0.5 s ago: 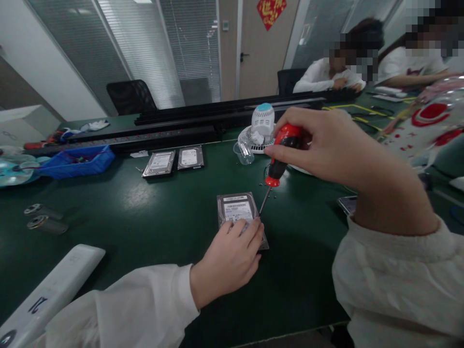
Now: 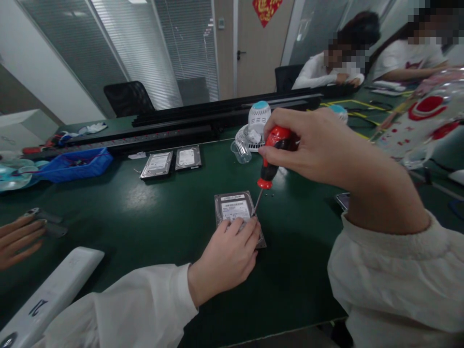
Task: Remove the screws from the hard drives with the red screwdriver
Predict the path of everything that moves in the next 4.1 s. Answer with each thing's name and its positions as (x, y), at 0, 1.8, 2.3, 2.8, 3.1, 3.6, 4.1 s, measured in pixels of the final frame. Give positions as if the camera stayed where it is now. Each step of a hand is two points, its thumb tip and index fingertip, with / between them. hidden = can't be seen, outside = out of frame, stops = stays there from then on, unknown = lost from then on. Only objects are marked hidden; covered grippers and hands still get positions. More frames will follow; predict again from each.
red and black screwdriver: (272, 162) hidden (299, 183) (296, 181) (291, 180) (273, 172) (268, 167)
left hand: (260, 251)/(260, 223) (268, 247)/(266, 222) stops

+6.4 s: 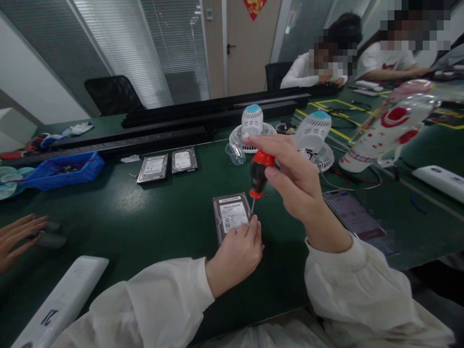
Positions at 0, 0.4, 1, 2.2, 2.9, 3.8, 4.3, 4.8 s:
right hand: (261, 173)/(243, 144) (253, 175)/(241, 142) (262, 169)/(246, 141) (252, 175)/(250, 139) (255, 172)/(250, 140) (258, 170)/(249, 142) (258, 170)/(249, 136) (256, 173)/(251, 136)

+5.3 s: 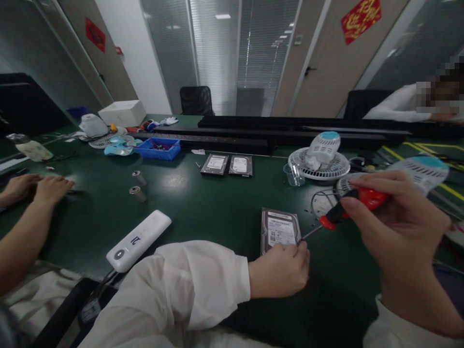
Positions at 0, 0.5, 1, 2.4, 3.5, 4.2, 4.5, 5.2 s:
red and black screwdriver: (341, 211) (342, 209) (341, 207) (346, 209) (347, 210) (350, 206) (354, 206) (354, 205)
right hand: (337, 199)/(357, 177) (352, 200)/(359, 171) (348, 199)/(355, 165) (337, 201)/(348, 172) (342, 196)/(345, 170) (340, 199)/(346, 168) (357, 198)/(360, 163) (353, 203)/(361, 173)

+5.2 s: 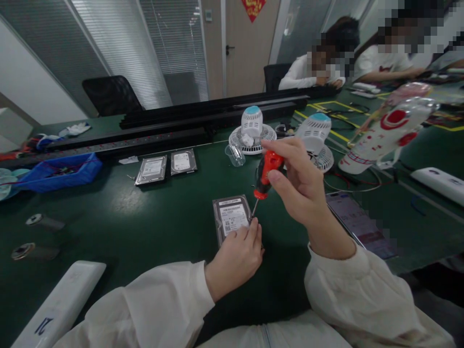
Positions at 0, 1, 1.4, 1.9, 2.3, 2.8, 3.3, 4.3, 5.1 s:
right hand: (266, 175)/(259, 144) (261, 175)/(259, 139) (258, 177)/(268, 131) (251, 184)/(258, 145) (257, 176)/(258, 141) (260, 173)/(256, 143) (261, 174)/(257, 142) (252, 180)/(259, 146) (255, 181)/(263, 149)

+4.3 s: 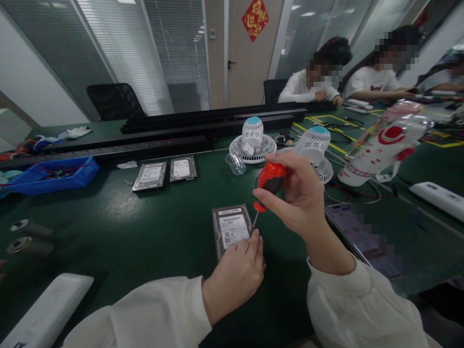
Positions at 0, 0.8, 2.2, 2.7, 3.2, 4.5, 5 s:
red and black screwdriver: (267, 189) (266, 189) (298, 228) (287, 235) (281, 254) stops
left hand: (264, 262)/(263, 237) (265, 262)/(262, 236) (261, 264)/(267, 244) (261, 268)/(265, 257) stops
right hand: (255, 192)/(264, 158) (259, 192)/(268, 160) (299, 243)/(298, 244) (273, 240)/(277, 241) (250, 228)/(252, 228) (251, 228)/(251, 228) (252, 232)/(248, 230)

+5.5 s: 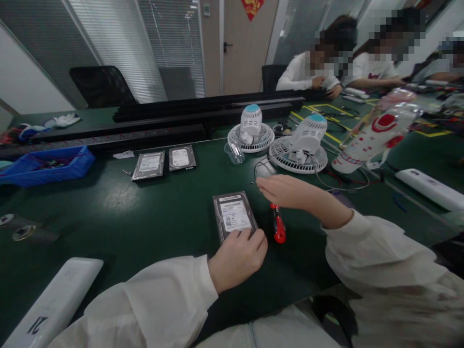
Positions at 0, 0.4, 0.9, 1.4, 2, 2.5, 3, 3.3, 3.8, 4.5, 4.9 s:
red and black screwdriver: (278, 221) (278, 221) (277, 220) (305, 205) (317, 151) (257, 151) (252, 156) (251, 157) (252, 157) (258, 158) (257, 160)
hard drive with white label: (235, 217) (235, 217) (235, 217) (238, 220) (239, 235) (234, 233) stops
left hand: (261, 248)/(263, 238) (261, 247)/(264, 237) (258, 243)/(258, 219) (238, 256)/(234, 196) (240, 279)/(236, 210) (274, 265)/(251, 221) (273, 263)/(250, 216) stops
right hand: (257, 195)/(257, 191) (259, 192)/(258, 184) (289, 225)/(264, 223) (305, 215)/(293, 196) (310, 150)/(354, 107) (248, 150)/(259, 122) (245, 156)/(251, 132) (243, 159)/(249, 134) (247, 153)/(251, 137) (251, 153)/(249, 142) (243, 158)/(237, 123)

